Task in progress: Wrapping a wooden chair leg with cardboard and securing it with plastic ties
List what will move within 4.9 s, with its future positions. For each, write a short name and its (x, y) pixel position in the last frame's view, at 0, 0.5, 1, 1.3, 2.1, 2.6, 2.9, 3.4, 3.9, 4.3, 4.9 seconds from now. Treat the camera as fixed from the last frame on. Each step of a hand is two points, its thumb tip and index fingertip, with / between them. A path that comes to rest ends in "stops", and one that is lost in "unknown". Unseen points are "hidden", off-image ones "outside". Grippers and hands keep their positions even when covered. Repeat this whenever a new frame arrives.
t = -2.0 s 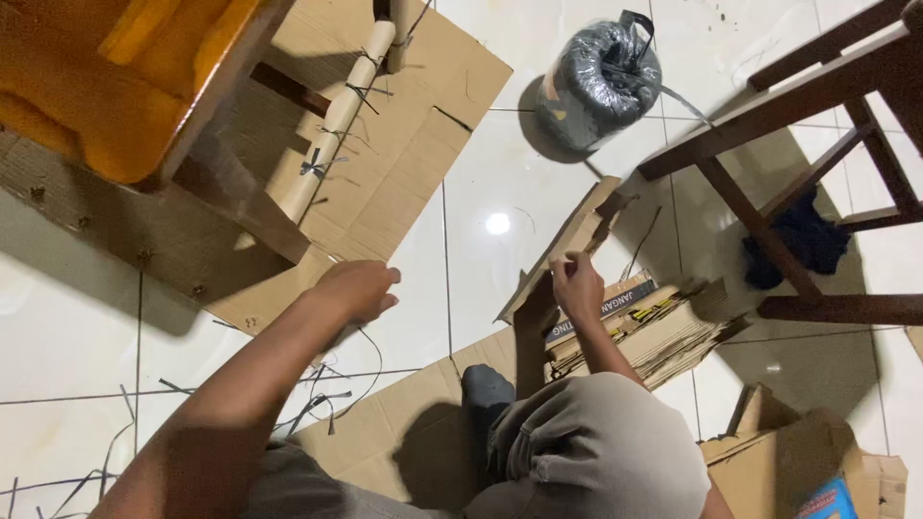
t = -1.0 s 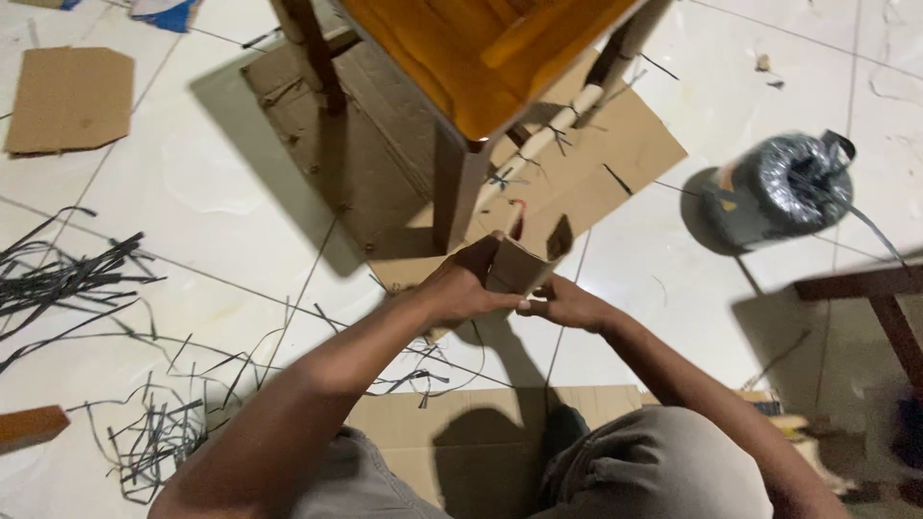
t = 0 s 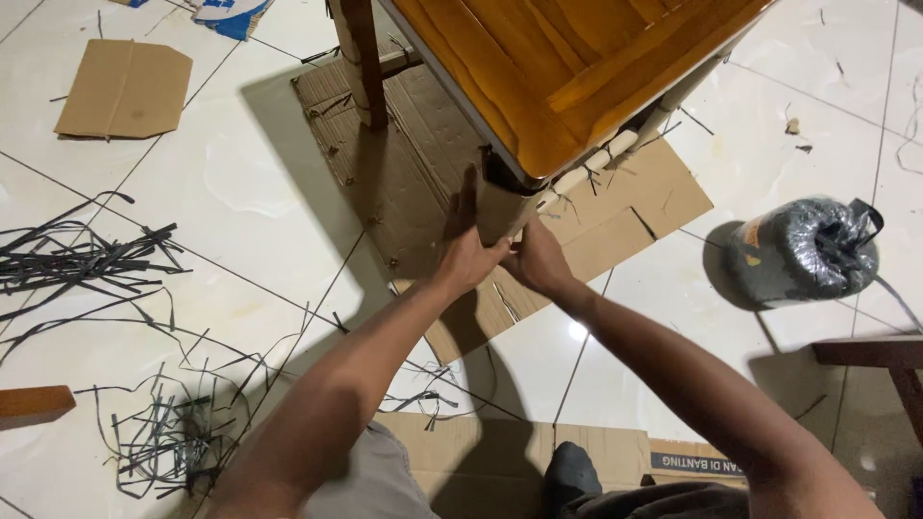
folded brown cardboard strip: (499, 219) (500, 211) (499, 213) (498, 215) (488, 223) (482, 229) (491, 231) (494, 229) stops
black plastic tie: hidden hidden hidden hidden hidden hidden hidden hidden hidden (347, 339) (421, 292)
left hand: (508, 233)/(487, 202) (525, 224)/(469, 159) (513, 236)/(494, 247) (524, 228)/(493, 264) (515, 226)/(509, 194) (532, 229)/(509, 194) (553, 228)/(518, 176) (540, 233)/(508, 146) (369, 265)/(362, 256) (354, 374)/(357, 364) (415, 278)/(432, 279)
right hand: (497, 243)/(509, 217) (501, 232)/(513, 203) (503, 235)/(519, 192) (487, 230)/(506, 186) (482, 251)/(484, 247) (480, 248)/(476, 243) (485, 244)/(481, 233) (501, 264)/(503, 206) (509, 270)/(523, 230) (545, 306)/(548, 292) (463, 300)/(472, 292)

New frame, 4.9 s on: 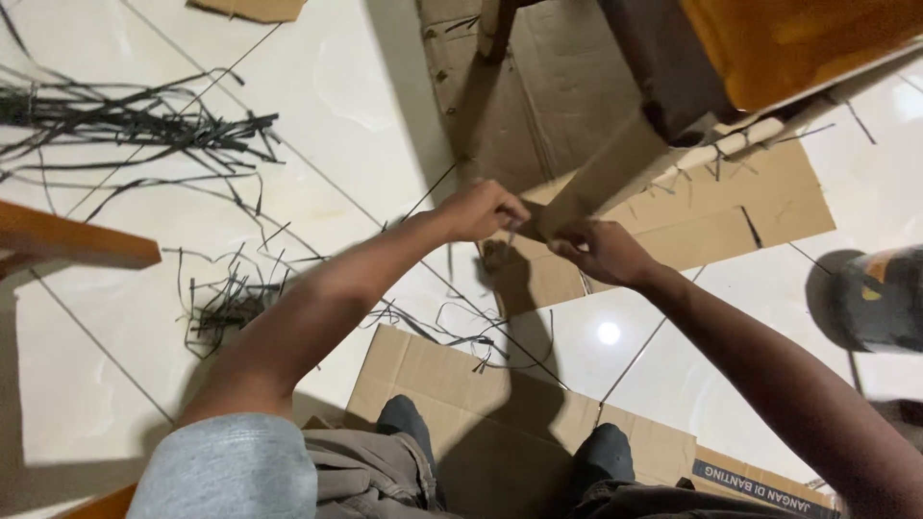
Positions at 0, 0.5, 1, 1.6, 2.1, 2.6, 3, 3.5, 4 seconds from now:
folded brown cardboard strip: (606, 176) (606, 176) (609, 174) (611, 178) (609, 180) (622, 188) stops
black plastic tie: (511, 232) (598, 212) (661, 200) (668, 176) (625, 178) (636, 179) (625, 181) (619, 169) (616, 167)
left hand: (508, 216)/(525, 222) (574, 205)/(574, 204) (618, 176)/(589, 113) (614, 182)/(592, 193) (579, 184)/(587, 189) (653, 187)/(638, 113) (638, 200)/(639, 124) (639, 96)/(623, 97) (620, 118)/(624, 117)
right hand: (555, 248)/(561, 245) (595, 213)/(589, 209) (692, 196)/(688, 203) (680, 163)/(670, 148) (642, 161)/(676, 173) (634, 170)/(668, 174) (636, 178)/(650, 172) stops

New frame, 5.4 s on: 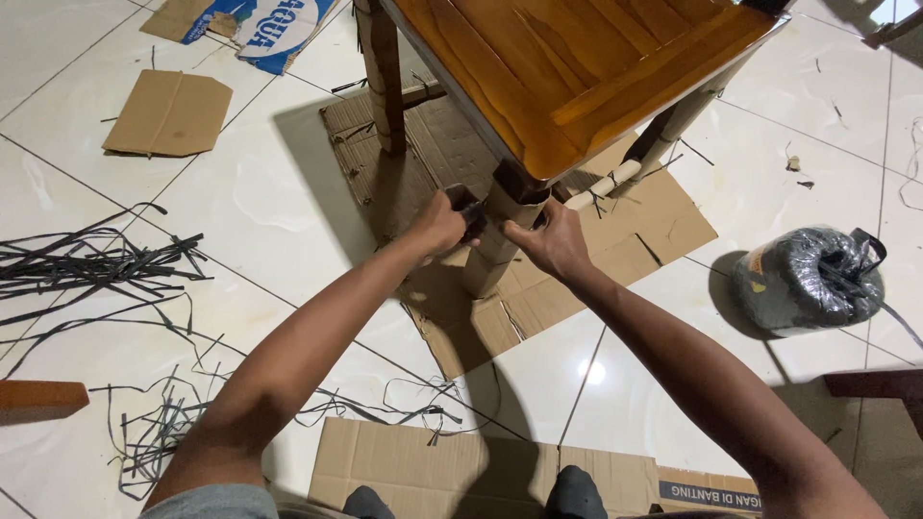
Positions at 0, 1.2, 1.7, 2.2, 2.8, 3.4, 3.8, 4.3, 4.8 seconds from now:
black plastic tie: (492, 219) (510, 250) (508, 251) (513, 242) (507, 238) (510, 240) (509, 240) (511, 232) (513, 232)
left hand: (474, 211)/(481, 214) (516, 235)/(510, 238) (512, 246)/(506, 250) (513, 238)/(510, 248) (510, 255)/(506, 253) (503, 247)/(503, 250) (503, 238)/(494, 251) (502, 241)/(509, 222) (502, 244)/(505, 232)
right hand: (508, 223)/(516, 212) (506, 264)/(502, 272) (504, 280)/(515, 296) (517, 254)/(521, 239) (521, 264)/(515, 237) (532, 269)/(518, 250) (522, 253)/(521, 250) (519, 244)/(522, 242) (520, 241)/(522, 234)

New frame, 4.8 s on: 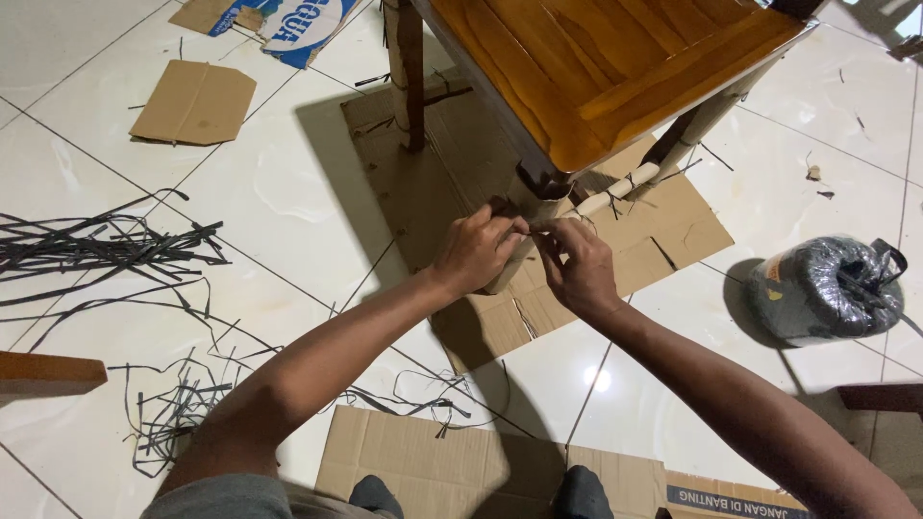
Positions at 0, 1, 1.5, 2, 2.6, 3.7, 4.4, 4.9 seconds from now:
left hand: (518, 241)/(521, 229) (519, 240)/(513, 244) (504, 226)/(488, 232) (534, 240)/(528, 250) (528, 224)/(523, 234) (516, 215)/(500, 234) (517, 230)/(514, 232) (511, 226)/(509, 224)
right hand: (537, 238)/(539, 231) (541, 252)/(535, 234) (560, 240)/(555, 224) (554, 250)/(544, 237) (560, 241)/(549, 244) (561, 231)/(553, 227) (534, 233)/(527, 228) (534, 228)/(530, 226)

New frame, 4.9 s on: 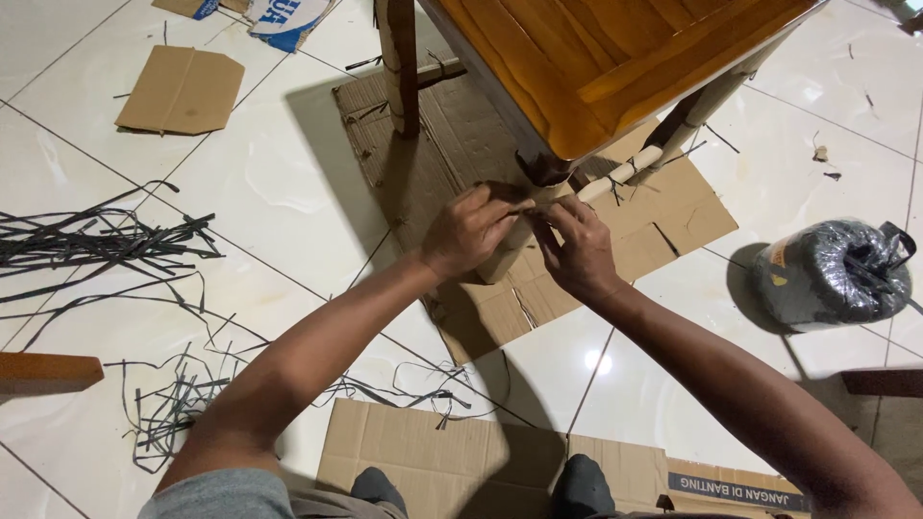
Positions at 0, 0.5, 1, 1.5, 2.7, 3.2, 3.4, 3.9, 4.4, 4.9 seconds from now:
left hand: (513, 217)/(512, 215) (518, 217)/(515, 214) (517, 221)/(505, 216) (519, 218)/(501, 217) (526, 221)/(506, 219) (520, 222)/(509, 216) (521, 221)/(504, 219) (516, 214)/(498, 216) (513, 217)/(481, 227) (515, 212)/(481, 222)
right hand: (538, 219)/(534, 216) (536, 219)/(538, 224) (538, 212)/(555, 212) (534, 213)/(538, 211) (539, 215)/(544, 213) (535, 222)/(533, 216) (535, 219)/(534, 217) (529, 224)/(526, 215) (528, 223)/(526, 215) (533, 227)/(535, 223)

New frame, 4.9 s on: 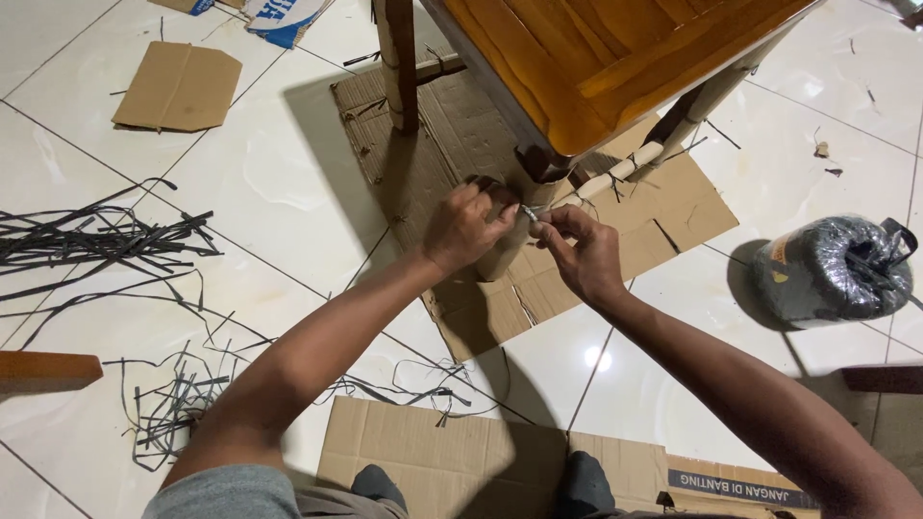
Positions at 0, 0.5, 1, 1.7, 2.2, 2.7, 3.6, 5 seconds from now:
black plastic tie: (529, 213) (533, 218) (530, 219) (529, 225) (527, 223) (524, 223) (519, 229) (565, 219)
left hand: (516, 212)/(482, 221) (515, 211)/(492, 213) (521, 212)/(489, 233) (529, 220)/(520, 214) (538, 216)/(520, 222) (528, 223)/(521, 223) (513, 229)/(504, 236) (276, 339)/(282, 331)
right hand: (534, 227)/(536, 222) (535, 243)/(542, 259) (526, 249)/(534, 267) (519, 257)/(528, 272) (518, 259)/(526, 275) (517, 263)/(524, 278) (504, 292)/(516, 298) (452, 334)/(462, 334)

